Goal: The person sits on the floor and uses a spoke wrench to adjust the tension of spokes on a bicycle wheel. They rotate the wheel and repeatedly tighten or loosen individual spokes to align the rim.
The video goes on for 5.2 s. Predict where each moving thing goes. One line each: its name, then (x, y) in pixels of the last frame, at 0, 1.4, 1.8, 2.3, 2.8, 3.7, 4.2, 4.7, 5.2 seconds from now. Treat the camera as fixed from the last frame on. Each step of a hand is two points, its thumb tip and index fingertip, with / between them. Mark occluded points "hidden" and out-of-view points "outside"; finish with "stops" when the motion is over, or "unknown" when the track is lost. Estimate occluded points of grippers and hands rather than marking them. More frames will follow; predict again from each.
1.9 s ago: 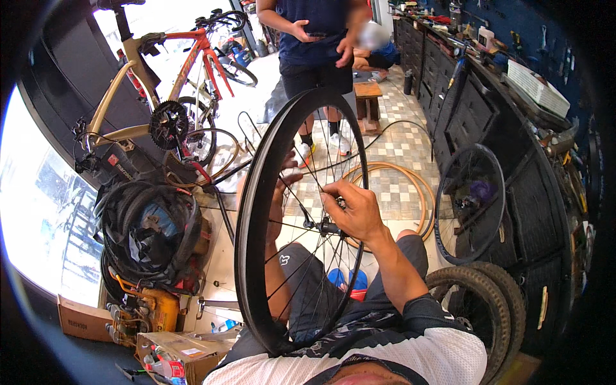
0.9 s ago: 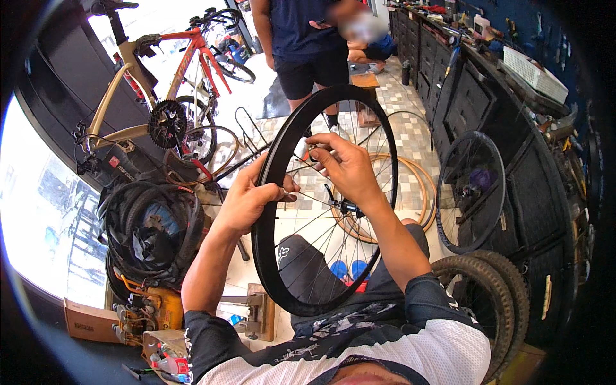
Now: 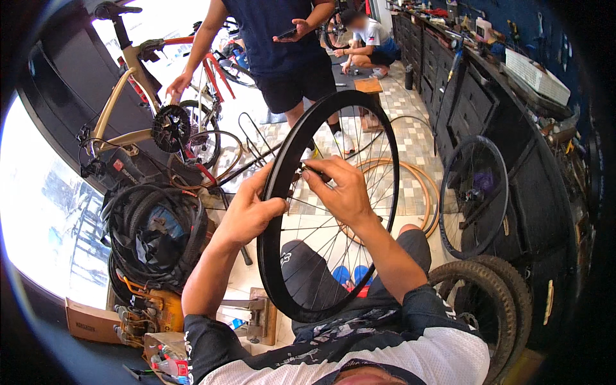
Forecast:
small black spoke wrench: (310, 170) (318, 183) (313, 179) (325, 161) (317, 181) (312, 191) (317, 192) (318, 193) (323, 192)
left hand: (283, 207)/(292, 168) (290, 222)/(300, 184) (293, 211)/(294, 178) (300, 274)/(290, 232) (294, 256)/(287, 209) (293, 251)/(290, 205) (301, 256)/(298, 210) (301, 258)/(298, 209) (301, 262)/(301, 211)
right hand: (306, 175)/(307, 163) (318, 188)/(322, 174) (313, 173)/(313, 179) (323, 151)/(324, 155) (312, 187)/(313, 184) (306, 177)/(300, 185) (310, 176)/(310, 177) (317, 207)/(315, 185) (325, 198)/(326, 191)

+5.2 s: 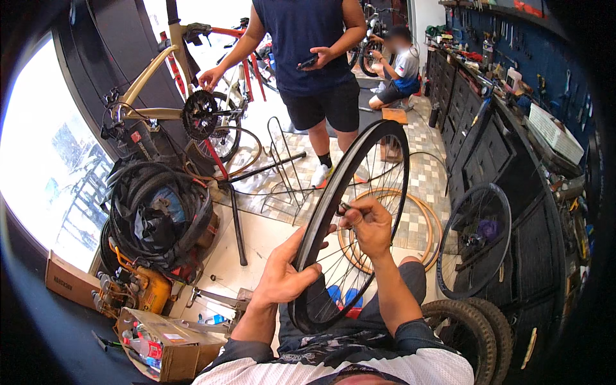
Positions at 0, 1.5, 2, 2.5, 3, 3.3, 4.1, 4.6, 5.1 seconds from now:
small black spoke wrench: (346, 209) (341, 208) (337, 206) (332, 209) (336, 204) (336, 207) (334, 204) (333, 232) (323, 210)
left hand: (314, 271)/(323, 222) (315, 264)/(314, 219) (315, 261)/(313, 218) (311, 261)/(312, 216) (311, 262)/(312, 217) (314, 264)/(315, 218) (313, 263)/(315, 218) (316, 240)/(318, 200) (327, 195)/(330, 172)
right hand: (347, 214)/(347, 208) (323, 219)/(340, 189) (329, 209)/(338, 193) (333, 201)/(331, 202) (330, 211)/(337, 195) (338, 203)/(337, 204) (339, 204)/(331, 201) (338, 240)/(335, 224) (326, 214)/(320, 203)

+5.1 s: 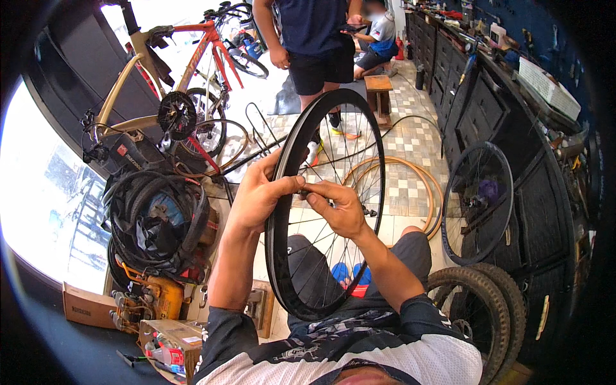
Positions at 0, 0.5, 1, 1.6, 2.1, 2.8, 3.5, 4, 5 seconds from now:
black deep-rim bicycle wheel: (325, 204) (333, 205) (331, 209) (346, 204) (345, 203) (338, 203) stops
small black spoke wrench: (305, 193) (315, 199) (316, 199) (329, 192) (324, 194) (320, 195) (320, 196) (320, 186) (327, 201)
left hand: (302, 179)/(304, 154) (315, 201)/(300, 163) (297, 244)/(296, 195) (304, 234)/(309, 191) (298, 236)/(305, 192) (296, 241)/(297, 198) (297, 239)/(304, 199) (306, 279)/(298, 236) (295, 249)/(301, 205)
right hand: (309, 198)/(302, 186) (313, 201)/(312, 193) (321, 201)/(314, 193) (319, 195)/(319, 186) (312, 208)/(324, 175) (311, 213)/(319, 181) (317, 210)/(325, 182) (325, 183)/(325, 175) (326, 211)/(328, 193)

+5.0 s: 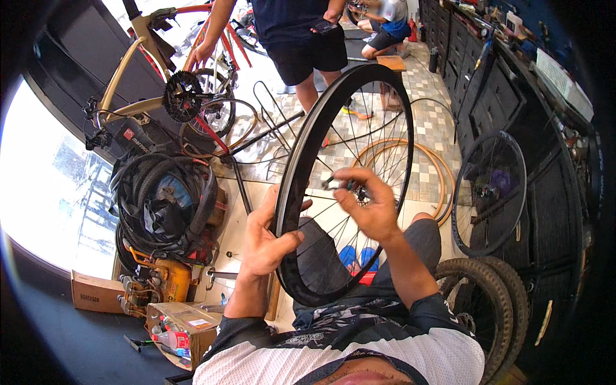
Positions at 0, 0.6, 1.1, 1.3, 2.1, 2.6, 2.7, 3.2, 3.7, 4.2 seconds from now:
black deep-rim bicycle wheel: (344, 186) (341, 187) (341, 186) (342, 187) (337, 189) (337, 189) (337, 187) (344, 189) (339, 190) (331, 190)
small black spoke wrench: (336, 184) (313, 203) (317, 201) (323, 201) (321, 201) (324, 199) (329, 184) (343, 124) (361, 109) (314, 182)
left hand: (300, 236)/(307, 189) (298, 238)/(300, 197) (300, 237)/(299, 197) (303, 238)/(304, 200) (301, 240)/(301, 203) (305, 247)/(293, 205) (306, 264)/(292, 219) (304, 246)/(311, 198) (304, 246)/(304, 202) (298, 246)/(299, 201)
right hand: (334, 195)/(337, 175) (311, 197)/(306, 190) (323, 196)/(322, 185) (322, 199)/(324, 183) (323, 205)/(328, 182) (307, 202)/(316, 198) (309, 184)/(320, 186) (353, 122)/(342, 126) (365, 118)/(368, 111) (318, 195)/(319, 182)

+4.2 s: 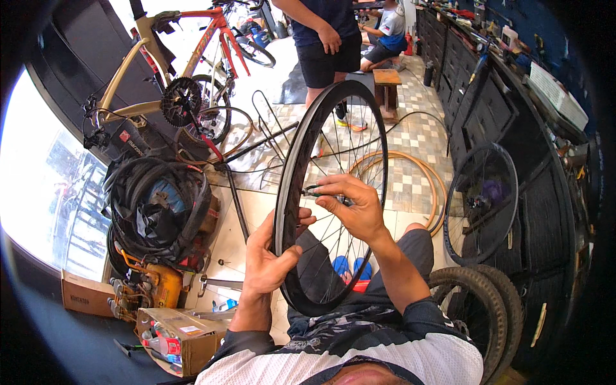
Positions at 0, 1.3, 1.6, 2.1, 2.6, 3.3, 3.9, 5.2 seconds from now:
small black spoke wrench: (314, 191) (323, 197) (324, 196) (327, 195) (328, 195) (330, 201) (324, 198) (358, 168)
left hand: (298, 252)/(299, 209) (307, 252)/(298, 201) (307, 249)/(301, 199) (307, 254)/(307, 205) (312, 250)/(309, 203) (311, 258)/(310, 208) (308, 254)/(306, 204) (301, 241)/(303, 188)
right hand: (318, 203)/(318, 191) (323, 199)/(322, 184) (316, 215)/(322, 178) (331, 187)/(331, 182) (322, 213)/(330, 179) (336, 193)/(331, 192) (330, 199)/(324, 192) (363, 174)/(356, 163)

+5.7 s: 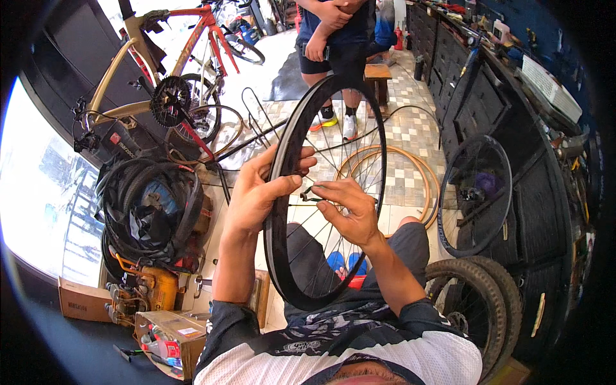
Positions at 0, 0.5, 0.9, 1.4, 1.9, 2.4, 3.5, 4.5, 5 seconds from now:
black deep-rim bicycle wheel: (325, 193) (336, 191) (341, 193) (341, 197) (338, 194) (336, 193) (332, 194) stops
small black spoke wrench: (311, 194) (311, 207) (314, 223) (332, 193) (336, 194) (326, 194) (334, 134) (315, 185) (315, 189)
left hand: (297, 183)/(303, 144) (316, 187)/(318, 145) (309, 229)/(291, 183) (316, 215)/(313, 185) (313, 218)/(307, 185) (308, 219)/(300, 186) (300, 246)/(301, 199) (298, 240)/(299, 190) (299, 247)/(298, 200)
right hand: (317, 205)/(315, 189) (315, 215)/(312, 206) (314, 230)/(312, 218) (316, 211)/(343, 179) (326, 202)/(334, 186) (319, 202)/(326, 186) (343, 141)/(335, 136) (322, 197)/(321, 185) (318, 193)/(320, 179)

